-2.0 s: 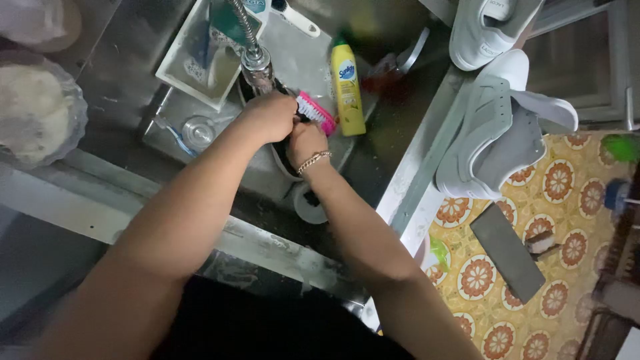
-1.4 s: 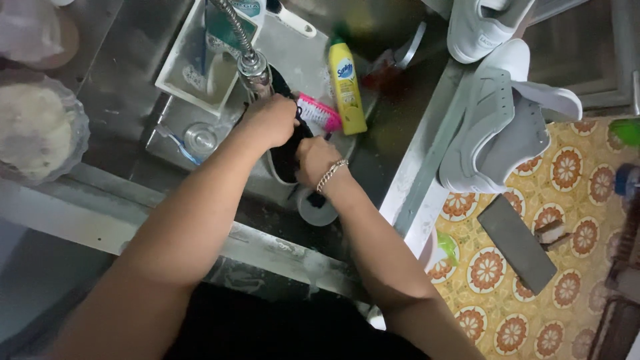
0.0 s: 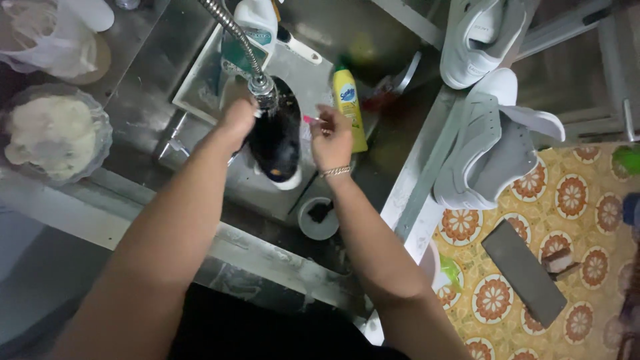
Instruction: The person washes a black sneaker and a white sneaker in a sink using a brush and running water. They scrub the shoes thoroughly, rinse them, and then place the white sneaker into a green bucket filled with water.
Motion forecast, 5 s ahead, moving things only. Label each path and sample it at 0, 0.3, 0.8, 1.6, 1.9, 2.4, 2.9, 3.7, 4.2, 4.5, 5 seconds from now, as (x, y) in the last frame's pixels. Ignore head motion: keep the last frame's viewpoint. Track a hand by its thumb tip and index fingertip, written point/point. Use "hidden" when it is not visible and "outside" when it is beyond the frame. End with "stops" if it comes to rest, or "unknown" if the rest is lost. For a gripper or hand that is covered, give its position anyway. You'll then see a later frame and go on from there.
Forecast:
black sneaker with white sole: (275, 132) (268, 124) (294, 83) (298, 98) (282, 123) (283, 125) (308, 104) (302, 110) (274, 133) (269, 142) (268, 150)
left hand: (254, 99)/(261, 109) (225, 83)/(238, 84) (257, 87)/(254, 88) (264, 90)/(263, 90) (268, 116)/(270, 111) (254, 107)/(257, 116) (278, 85)/(268, 84) (272, 80)/(263, 82) (270, 128)/(262, 132) (287, 172)/(270, 171) (223, 94)/(225, 105)
right hand: (312, 122)/(318, 107) (292, 115)/(268, 133) (286, 116)/(307, 96) (291, 110)/(303, 105) (286, 120)/(279, 137) (279, 128)/(277, 137) (302, 109)/(303, 109) (299, 113)/(299, 115) (285, 121)/(271, 126) (277, 118)/(264, 138) (277, 139)/(270, 142)

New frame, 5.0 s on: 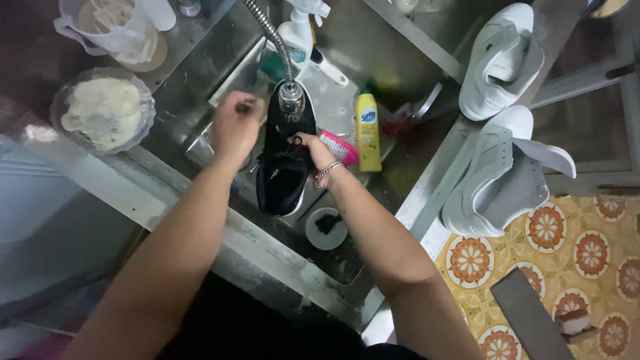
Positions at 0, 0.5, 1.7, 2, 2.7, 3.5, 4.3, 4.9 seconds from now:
black sneaker with white sole: (286, 150) (290, 154) (289, 156) (287, 164) (296, 128) (339, 104) (346, 106) (352, 92)
left hand: (253, 92)/(253, 103) (312, 112)/(289, 103) (313, 122)/(291, 90) (283, 102)/(281, 103) (292, 98)/(296, 97) (283, 114)/(290, 106) (286, 130)/(284, 121) (301, 117)/(293, 126)
right hand: (296, 140)/(289, 143) (296, 138)/(290, 144) (296, 150)/(294, 150) (297, 154)/(295, 164) (297, 128)/(312, 130) (342, 103)/(350, 109) (350, 99)/(357, 106) (353, 91)/(364, 95)

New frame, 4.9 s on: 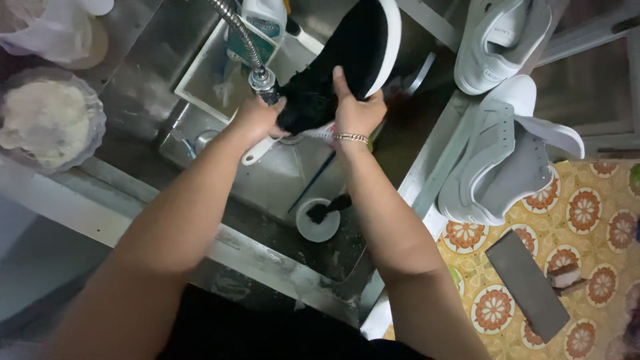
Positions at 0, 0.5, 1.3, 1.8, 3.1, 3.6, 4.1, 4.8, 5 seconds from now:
black sneaker with white sole: (338, 70) (325, 80) (330, 78) (307, 127) (370, 72) (386, 72) (319, 155) (405, 250) (485, 295)
flexible chrome faucet sprayer: (263, 82) (263, 82) (298, 72) (310, 67) (301, 73) (295, 68) stops
left hand: (285, 101)/(277, 110) (292, 103)/(289, 92) (263, 49)/(290, 64) (289, 59)/(298, 68) (284, 60)/(287, 66) (267, 57)/(282, 64) (313, 124)/(336, 117) (379, 162)/(379, 146) (425, 191)/(420, 177)
right hand: (339, 70)/(351, 73) (330, 85)/(361, 59) (326, 75)/(345, 80) (310, 121)/(317, 116) (372, 71)/(381, 73) (385, 79)/(405, 74) (333, 165)/(353, 139) outside/(412, 265) outside/(467, 320)

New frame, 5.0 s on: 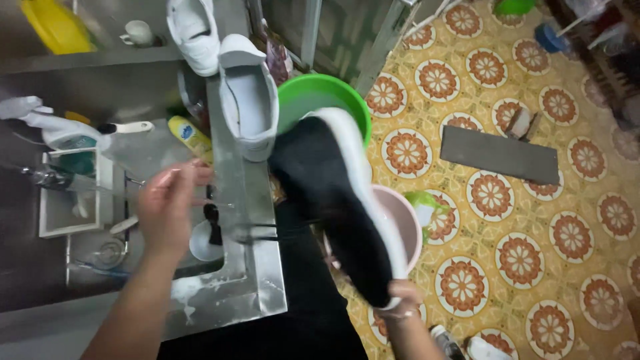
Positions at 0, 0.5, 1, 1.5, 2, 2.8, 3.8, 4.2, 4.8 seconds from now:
black sneaker with white sole: (338, 200) (368, 210) (314, 133) (318, 115) hidden hidden hidden hidden hidden
white laceless sneaker: (248, 96) (248, 96) (248, 96) (248, 96) (280, 101) (52, 305) (82, 264) (74, 269) (63, 282)
left hand: (189, 169)/(201, 161) (279, 213)/(223, 164) (270, 234)/(224, 181) (281, 204)/(234, 147) (286, 203)/(248, 167) (126, 291)/(95, 241) (113, 271)/(89, 233) (108, 279)/(81, 221) (106, 288)/(75, 222)
right hand: (394, 286)/(362, 228) (374, 222)/(371, 218) (316, 135)/(327, 131) (315, 142)/(310, 140) (320, 110)/(316, 111) (227, 191)/(193, 183) (200, 184)/(187, 195) (205, 188)/(185, 197) (217, 198)/(185, 200)

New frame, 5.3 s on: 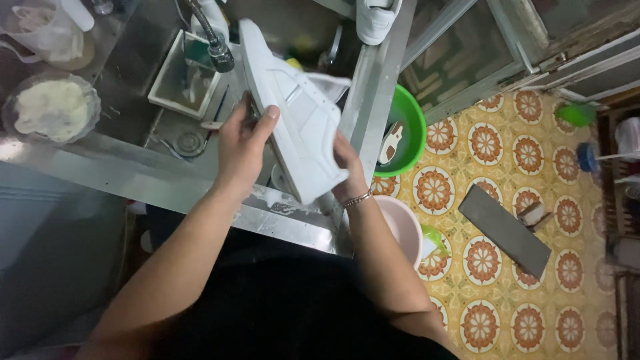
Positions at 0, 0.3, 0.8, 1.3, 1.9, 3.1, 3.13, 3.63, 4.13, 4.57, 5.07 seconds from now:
white laceless sneaker: (295, 115) (290, 127) (260, 120) (242, 98) (247, 90) (259, 111) (259, 112) (263, 107) (271, 101) (274, 80) (294, 59)
flexible chrome faucet sprayer: (220, 55) (220, 55) (220, 55) (223, 61) (220, 64) (205, 71) stops
left hand: (271, 109)/(264, 85) (278, 117)/(273, 106) (190, 64)/(187, 55) (209, 53)/(214, 36) (202, 63)/(200, 49) (244, 103)/(258, 109) (244, 102)/(258, 108) (247, 93)/(262, 96) (251, 88)/(257, 93) (231, 120)/(229, 107) (141, 45)/(129, 32)
right hand: (336, 137)/(319, 121) (306, 140)/(307, 126) (254, 137)/(254, 125) (245, 120)/(247, 111) (247, 111)/(248, 105) (293, 80)/(280, 89) (293, 81)/(279, 90) (288, 93)/(280, 89) (274, 89)/(276, 87) (292, 93)/(293, 78) (311, 80)/(304, 71)

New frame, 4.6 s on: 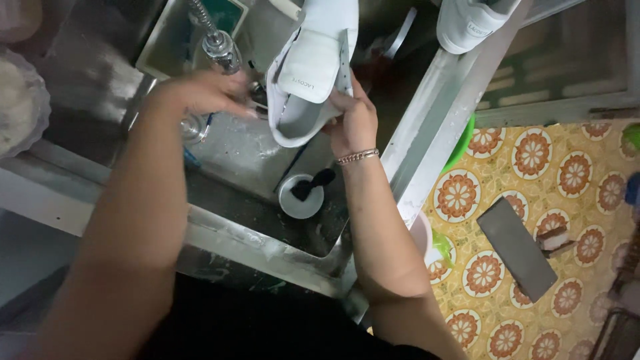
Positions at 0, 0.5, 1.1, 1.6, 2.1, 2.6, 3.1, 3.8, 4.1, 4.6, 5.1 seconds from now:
white laceless sneaker: (312, 65) (346, 46) (273, 112) (256, 100) (239, 92) (278, 94) (284, 102) (306, 113) (360, 142) (351, 148) (357, 150)
white-handled scrub brush: (284, 7) (284, 7) (284, 7) (284, 7) outside (325, 40) (339, 96) (367, 206) (352, 219) (366, 208) (372, 203)
left hand: (246, 107)/(245, 83) outside (226, 95)/(243, 116) (218, 72)/(261, 75) (204, 72)/(248, 73) (234, 77)/(279, 80) (238, 103)/(288, 108) (270, 123)/(302, 123) (329, 143)/(338, 153) (335, 140)/(346, 153) (334, 145)/(347, 151)
right hand: (334, 95)/(338, 68) (364, 87)/(356, 67) (308, 119)/(299, 117) (328, 34)/(327, 27) (289, 28)/(286, 3) (331, 64)/(330, 47) (289, 188)/(294, 176) (364, 222)/(375, 199) (364, 218)/(370, 203) (367, 204)/(373, 202) (368, 204)/(378, 199)

